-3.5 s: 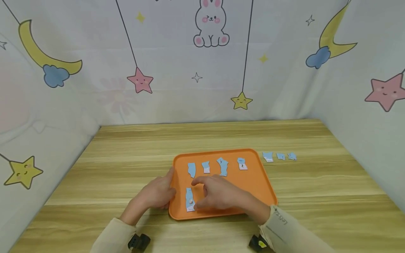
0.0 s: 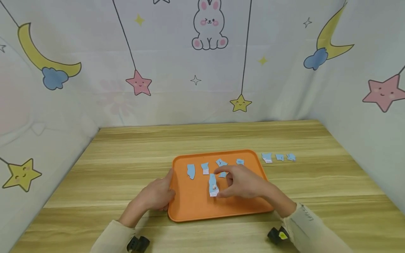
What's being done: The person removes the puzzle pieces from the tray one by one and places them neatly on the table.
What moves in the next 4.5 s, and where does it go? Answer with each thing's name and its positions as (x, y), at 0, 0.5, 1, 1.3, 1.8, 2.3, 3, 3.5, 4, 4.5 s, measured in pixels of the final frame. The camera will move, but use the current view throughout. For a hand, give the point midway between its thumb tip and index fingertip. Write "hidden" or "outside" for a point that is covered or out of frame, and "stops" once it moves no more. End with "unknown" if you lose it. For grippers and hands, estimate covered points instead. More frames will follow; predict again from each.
long blue puzzle piece with white end: (213, 186) (224, 178) (233, 174) (236, 172) (243, 167) (253, 161) (267, 157) (278, 152) (285, 154) (293, 156)
right hand: (212, 184) (222, 177) (231, 173) (233, 172) (241, 167) (251, 161) (265, 157) (277, 153) (283, 154) (292, 154)

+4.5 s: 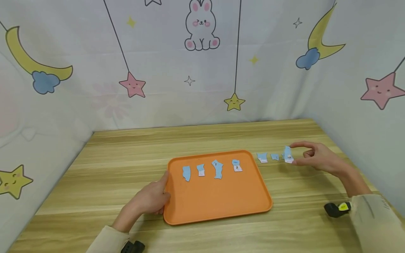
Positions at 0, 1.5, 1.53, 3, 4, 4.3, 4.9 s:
long blue puzzle piece with white end: (288, 155) (298, 155) stops
right hand: (286, 153) (293, 153) (294, 153) (294, 151) (283, 144) (278, 144) (263, 148)

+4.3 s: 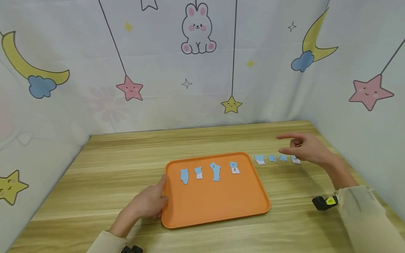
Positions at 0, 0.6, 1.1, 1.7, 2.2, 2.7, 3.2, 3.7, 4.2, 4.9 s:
right hand: (274, 145) (260, 150) (246, 156) (237, 165) (233, 168) (232, 168) (232, 167) (233, 167) (235, 167) (239, 166)

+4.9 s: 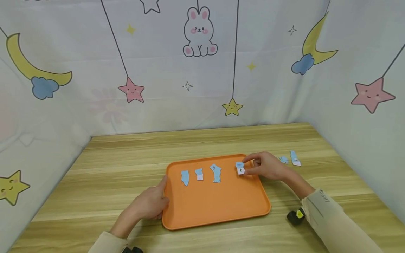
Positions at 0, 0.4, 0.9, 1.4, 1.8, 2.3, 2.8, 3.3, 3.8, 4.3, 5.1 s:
short blue and white puzzle piece with dark mark: (240, 168) (242, 167) (246, 167) (250, 168) (256, 167) (265, 169) (267, 174) (266, 177) stops
right hand: (239, 167) (242, 167) (245, 167) (250, 167) (256, 167) (265, 168) (266, 174) (265, 175) (265, 175) (265, 175) (261, 166)

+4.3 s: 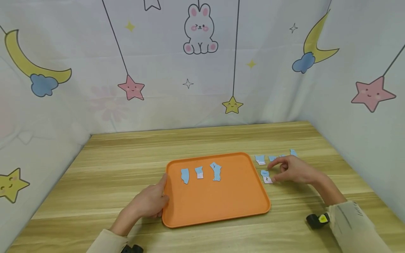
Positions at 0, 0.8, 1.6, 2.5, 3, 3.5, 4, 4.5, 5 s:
right hand: (265, 173) (261, 165) (249, 161) (235, 161) (226, 164) (219, 167) (216, 171) stops

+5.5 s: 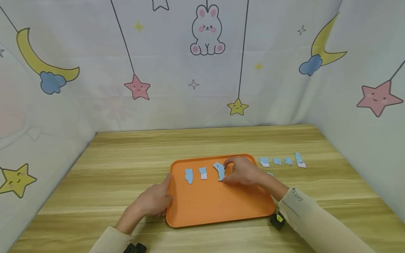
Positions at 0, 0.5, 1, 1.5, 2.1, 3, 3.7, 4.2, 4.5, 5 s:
long bent blue puzzle piece: (220, 171) (223, 171) (226, 170) (230, 168) (234, 168) (244, 168) (251, 168) (255, 167) (259, 168) (263, 168)
right hand: (218, 174) (222, 173) (225, 171) (229, 169) (232, 169) (243, 170) (251, 170) (255, 170) (258, 170) (263, 169)

